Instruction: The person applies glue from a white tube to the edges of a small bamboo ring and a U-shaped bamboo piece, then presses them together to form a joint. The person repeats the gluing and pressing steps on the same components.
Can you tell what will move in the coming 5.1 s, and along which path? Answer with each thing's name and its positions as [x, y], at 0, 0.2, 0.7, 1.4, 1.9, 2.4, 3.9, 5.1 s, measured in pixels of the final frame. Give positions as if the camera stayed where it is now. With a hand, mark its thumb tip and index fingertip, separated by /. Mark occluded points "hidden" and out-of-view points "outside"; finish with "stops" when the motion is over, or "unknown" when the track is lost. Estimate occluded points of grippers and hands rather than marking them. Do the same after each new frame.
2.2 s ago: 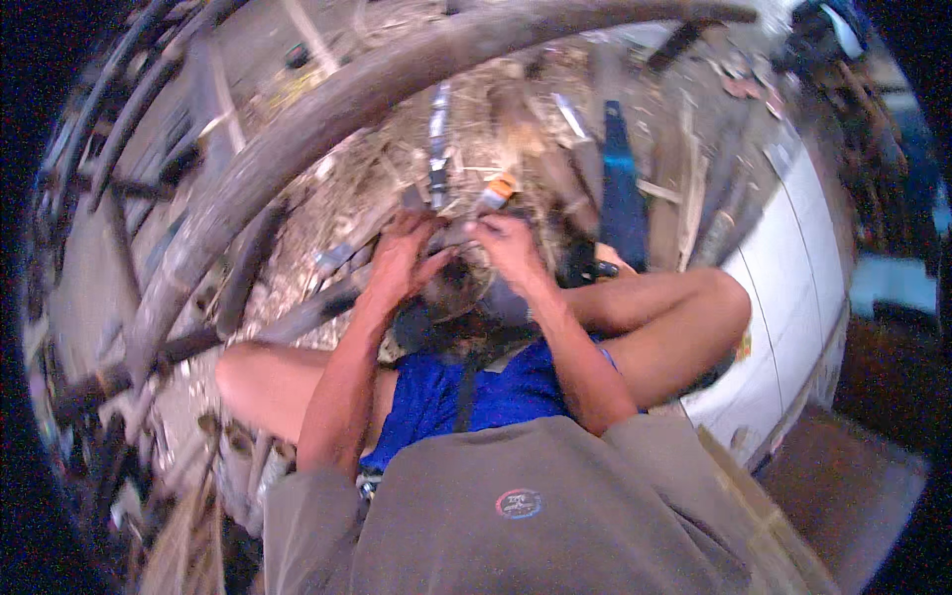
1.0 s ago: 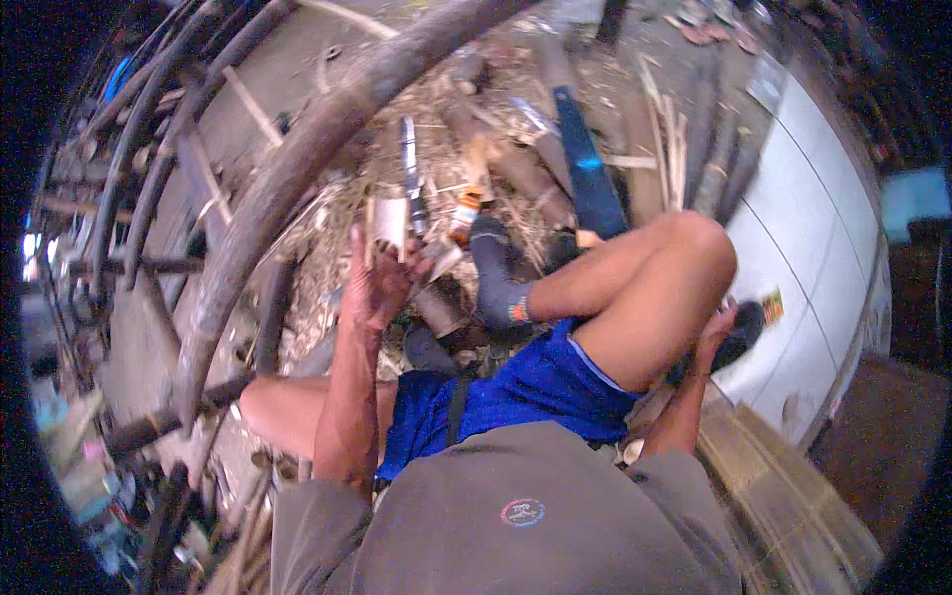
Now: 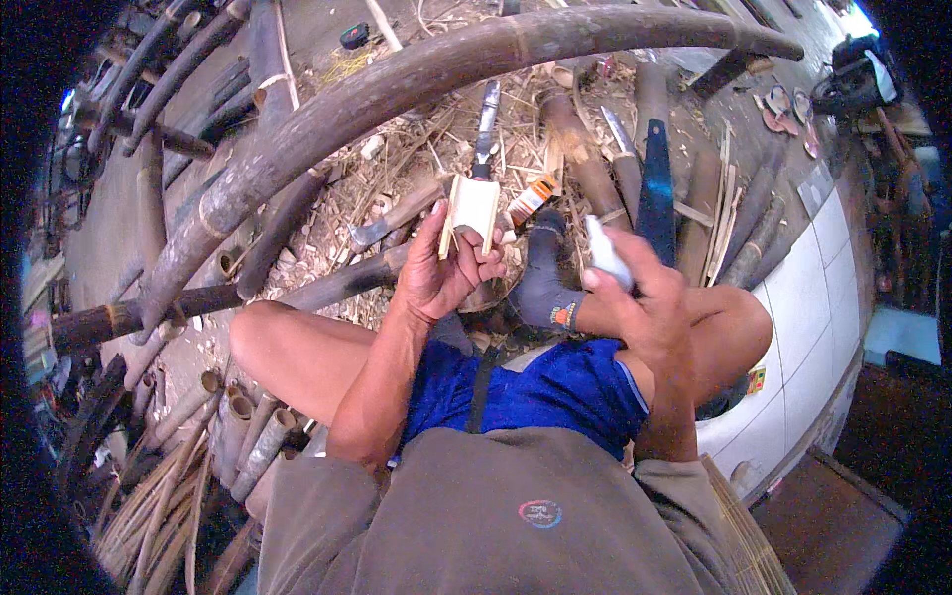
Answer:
white glue tube: [607, 259] [543, 243] [540, 225] [538, 221] [539, 215] [536, 223] [517, 247] [494, 256]
left hand: [429, 201]/[488, 203] [427, 205]/[480, 200] [424, 205]/[475, 199] [423, 208]/[472, 195] [421, 209]/[471, 196] [423, 208]/[466, 197] [418, 194]/[454, 199] [437, 209]/[461, 196]
right hand: [591, 280]/[605, 235] [540, 262]/[543, 221] [536, 234]/[536, 213] [532, 229]/[532, 206] [539, 230]/[539, 206] [537, 233]/[537, 210] [519, 255]/[516, 231] [498, 262]/[494, 241]

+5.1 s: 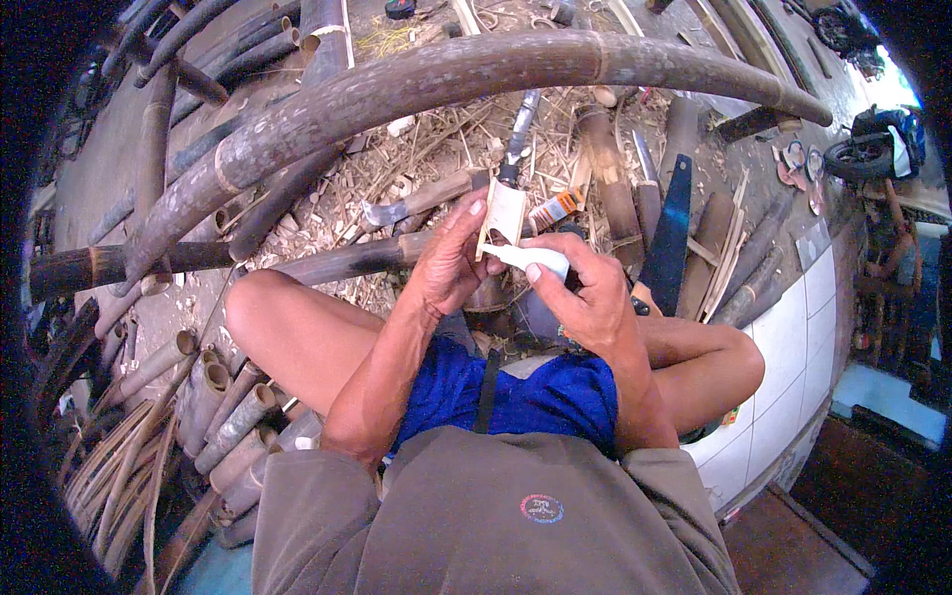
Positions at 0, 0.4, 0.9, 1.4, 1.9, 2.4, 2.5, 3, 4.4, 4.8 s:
small U-shaped bamboo piece: [504, 214] [506, 211] [506, 213] [507, 215] [511, 224] [513, 231] [513, 233] [506, 232] [501, 226] [460, 196]
white glue tube: [533, 260] [537, 251] [540, 250] [550, 238] [549, 229] [551, 221] [554, 227] [552, 219] [532, 261] [574, 230]
left hand: [477, 201]/[498, 191] [481, 198]/[497, 190] [478, 200]/[500, 190] [480, 205]/[500, 194] [488, 214]/[505, 196] [491, 215]/[509, 201] [492, 215]/[510, 202] [481, 211]/[507, 200] [478, 209]/[504, 200] [433, 184]/[453, 180]
right hand: [537, 268]/[534, 246] [539, 259]/[539, 237] [541, 259]/[540, 240] [548, 246]/[547, 228] [546, 237]/[544, 218] [550, 228]/[549, 213] [551, 233]/[550, 216] [550, 229]/[550, 210] [533, 272]/[529, 247] [572, 236]/[567, 221]

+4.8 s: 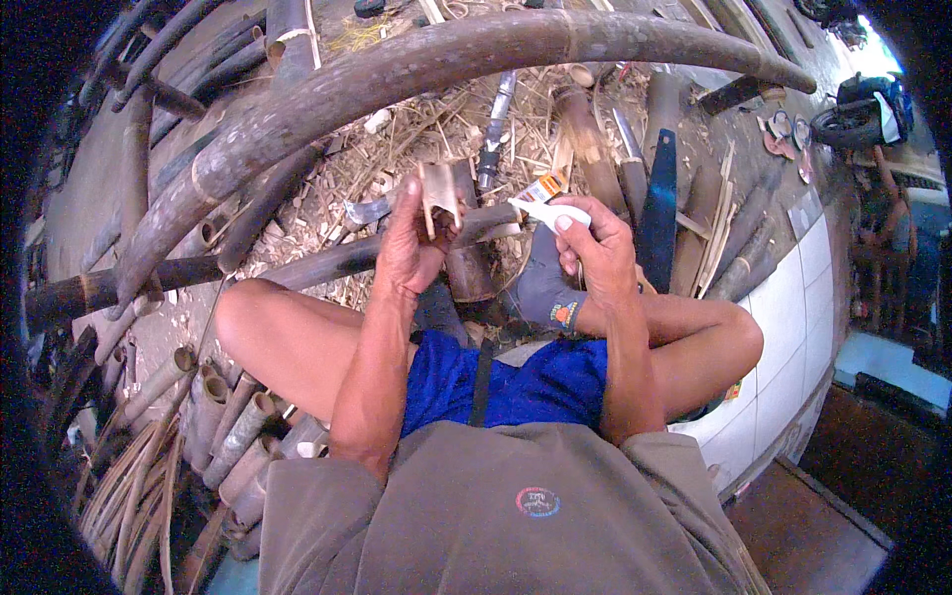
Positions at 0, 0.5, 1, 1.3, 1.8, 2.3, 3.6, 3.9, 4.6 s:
small U-shaped bamboo piece: [439, 192] [423, 214] [403, 204] [403, 193] [407, 195] [411, 195] [408, 195] [407, 196] [378, 192]
white glue tube: [556, 216] [527, 209] [530, 195] [529, 200] [508, 223] [533, 219] [528, 197] [529, 199] [839, 320]
dark bamboo pole with notched end: [360, 254] [367, 251] [359, 246] [359, 239] [358, 241] [362, 239] [359, 240] [359, 242] [359, 227]
left hand: [410, 182]/[431, 176] [417, 203]/[413, 201] [393, 189]/[394, 186] [392, 177]/[394, 174] [395, 178]/[396, 175] [397, 177]/[399, 175] [398, 179]/[399, 176] [396, 179]/[397, 177] [366, 179]/[385, 181]
right hand: [555, 222]/[549, 208] [527, 211]/[527, 202] [538, 194]/[537, 187] [527, 202]/[527, 195] [503, 224]/[509, 215] [526, 219]/[532, 210] [521, 196]/[528, 188] [522, 198]/[528, 188] [825, 327]/[826, 314]

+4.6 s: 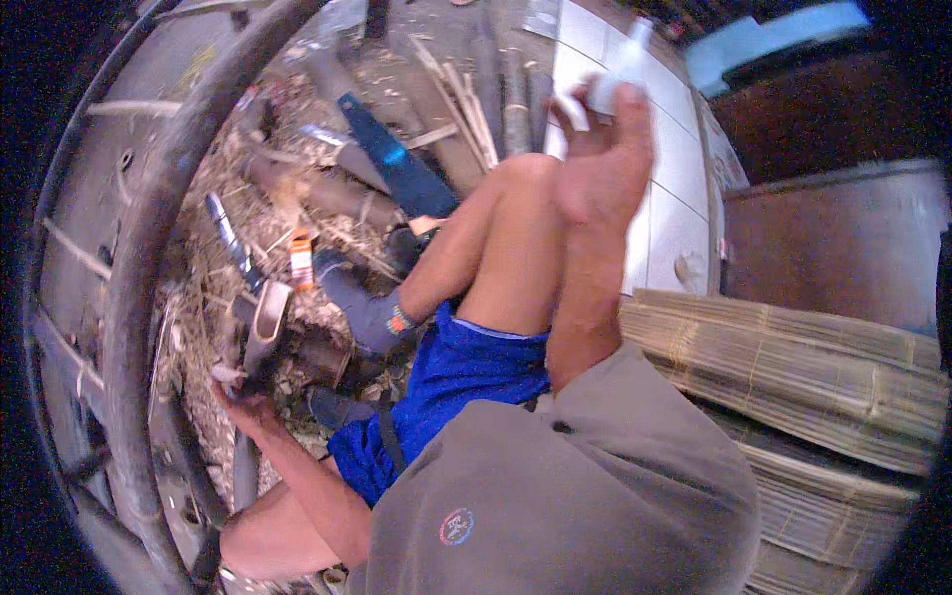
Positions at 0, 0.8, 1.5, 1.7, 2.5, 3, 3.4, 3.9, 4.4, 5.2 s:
small U-shaped bamboo piece: [228, 375] [231, 368] [245, 363] [250, 365] [246, 341] [230, 337] [242, 333] [274, 300] stops
white glue tube: [620, 74] [568, 235] hidden hidden hidden hidden hidden hidden hidden hidden
dark bamboo pole with notched end: [248, 405] [248, 414] [253, 431] [253, 432] [241, 397] [246, 426] [245, 425] [247, 414] stops
left hand: [212, 377]/[224, 362] [213, 375]/[226, 362] [231, 369]/[236, 361] [234, 364]/[241, 357] [228, 348]/[238, 330] [228, 334]/[239, 324] [246, 329]/[245, 325] [290, 310]/[262, 289] stops
right hand: [609, 98]/[602, 83] [559, 229]/[568, 230] [569, 228]/[575, 229] [570, 228]/[577, 229] [570, 241]/[579, 239] [315, 247]/[311, 225] [295, 277]/[290, 280] [300, 293]/[289, 286] [298, 284]/[289, 284] [286, 286]/[284, 289]

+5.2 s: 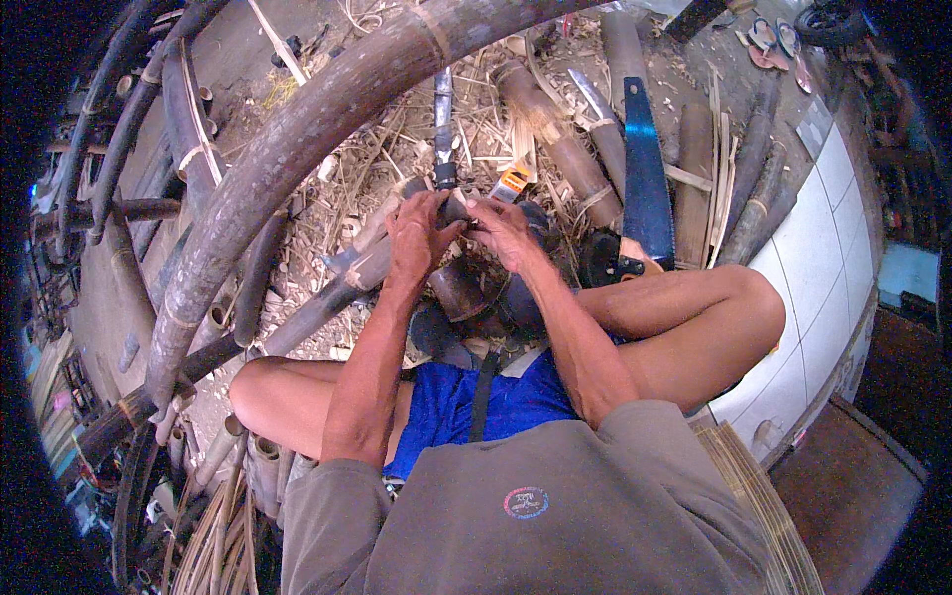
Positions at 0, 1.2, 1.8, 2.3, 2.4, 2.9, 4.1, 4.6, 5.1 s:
small U-shaped bamboo piece: [452, 208] [436, 213] [433, 238] [438, 248] [440, 243] [441, 245] [274, 285] [307, 376] [330, 363]
dark bamboo pole with notched end: [353, 283] [323, 304] [318, 339] [322, 358] [325, 357] [331, 359] [329, 376] [349, 436] [340, 386]
left hand: [459, 229]/[446, 194] [448, 244]/[429, 203] [459, 282]/[433, 204] [462, 292]/[438, 214] [465, 292]/[440, 216] [467, 292]/[439, 224] [329, 305]/[282, 196] [346, 383]/[280, 269] [423, 363]/[343, 260]
right hand: [471, 203]/[464, 201] [458, 226]/[464, 193] [473, 254]/[458, 189] [419, 288]/[440, 205] [415, 279]/[443, 213] [420, 268]/[441, 214] [240, 369]/[262, 219] [307, 437]/[278, 282] [345, 479]/[270, 299]

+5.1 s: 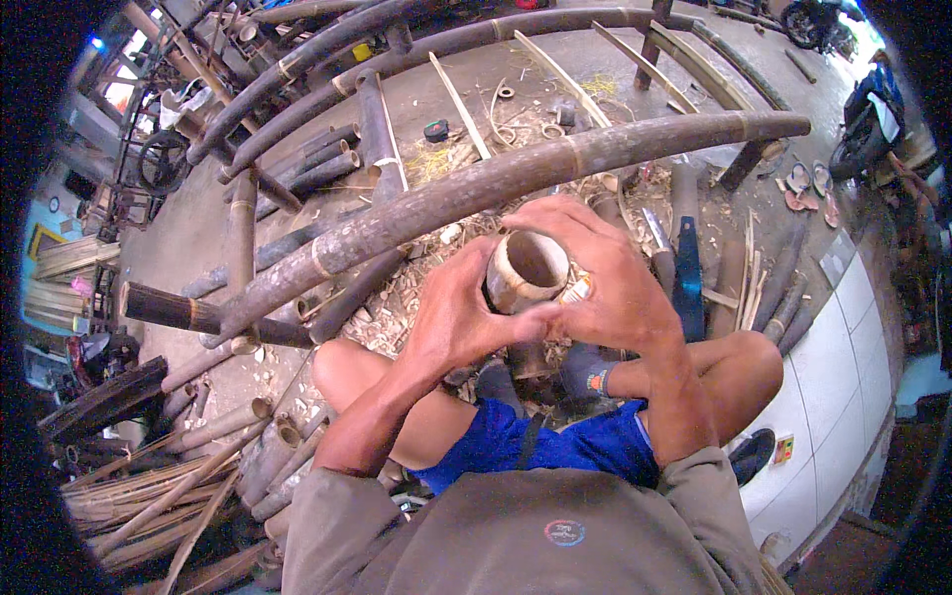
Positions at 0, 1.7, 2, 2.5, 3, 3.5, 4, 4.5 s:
small U-shaped bamboo piece: [506, 283] [557, 233] [575, 236] [579, 258] [595, 286] [593, 307] [589, 316] [591, 316]
dark bamboo pole with notched end: [503, 300] [466, 339] [477, 338] [481, 335] [482, 353] [478, 358] [474, 362] [481, 359]
left hand: [547, 315]/[515, 249] [581, 258]/[546, 223] [586, 262]/[564, 229] [592, 288]/[583, 260] [607, 315]/[593, 290] [604, 331]/[576, 316] [598, 339]/[575, 313] [591, 330]/[573, 324]
right hand: [511, 322]/[514, 222] [560, 142]/[559, 195] [585, 150]/[576, 188] [565, 271]/[598, 232] [588, 277]/[614, 266] [605, 279]/[613, 290] [605, 285]/[605, 299] [612, 290]/[597, 297]

